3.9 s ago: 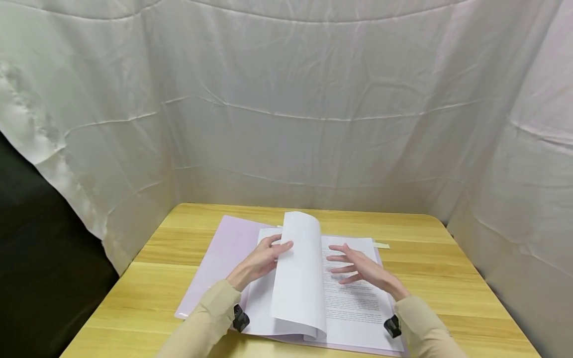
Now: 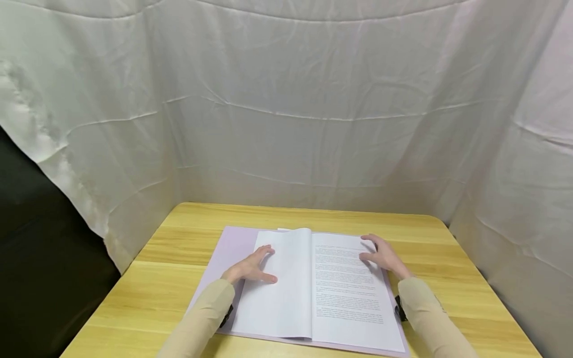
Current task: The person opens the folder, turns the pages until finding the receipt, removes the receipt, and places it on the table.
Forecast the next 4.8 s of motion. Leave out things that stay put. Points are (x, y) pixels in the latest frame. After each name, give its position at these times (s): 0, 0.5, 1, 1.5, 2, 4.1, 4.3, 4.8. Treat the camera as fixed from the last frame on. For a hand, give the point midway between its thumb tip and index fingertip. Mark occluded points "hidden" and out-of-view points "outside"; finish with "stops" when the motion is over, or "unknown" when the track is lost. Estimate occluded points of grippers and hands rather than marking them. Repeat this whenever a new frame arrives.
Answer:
white page full of text: (348, 288) (348, 288) (349, 288) (348, 287) (349, 286) hidden (348, 276) (345, 273)
left hand: (276, 265) (276, 265) (276, 265) (276, 265) (276, 265) (281, 264) (281, 262) (282, 253)
right hand: (362, 247) (367, 240) (371, 237) (372, 242) (366, 255) unknown

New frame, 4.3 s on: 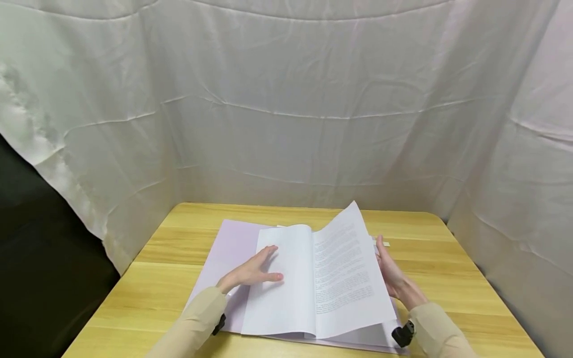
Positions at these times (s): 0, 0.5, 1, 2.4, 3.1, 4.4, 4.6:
white page full of text: (347, 273) (343, 271) (332, 267) (281, 275) (278, 280) stops
left hand: (281, 261) (281, 252) (282, 245) (267, 247) (263, 251) (271, 255) (273, 256)
right hand: (365, 243) (356, 241) (346, 236) (348, 265) (349, 266) (354, 254) (361, 244)

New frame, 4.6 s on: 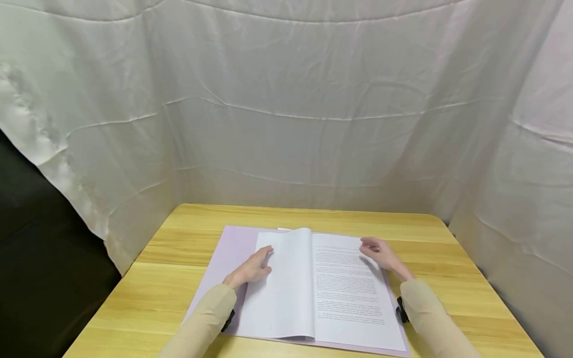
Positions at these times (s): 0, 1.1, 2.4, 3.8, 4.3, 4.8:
white page full of text: (350, 289) (350, 288) (350, 285) (353, 277) (346, 273) (341, 271)
left hand: (274, 257) (276, 259) (276, 258) (283, 251) (288, 250) (294, 248)
right hand: (362, 245) (365, 236) (368, 237) (367, 244) (356, 243) (350, 241)

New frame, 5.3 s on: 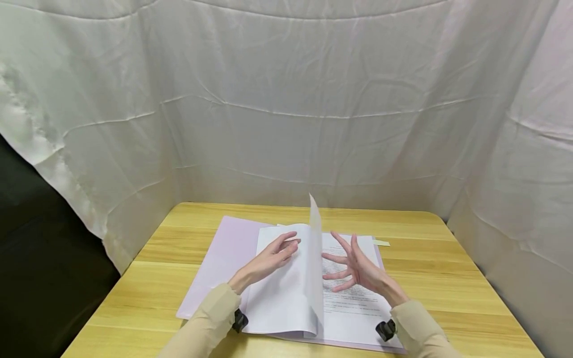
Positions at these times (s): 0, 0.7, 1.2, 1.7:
white page full of text: (314, 268) (304, 270) (298, 268) (291, 273)
left hand: (298, 239) (293, 239) (288, 246) (279, 253)
right hand: (343, 233) (339, 239) (339, 251) (346, 262)

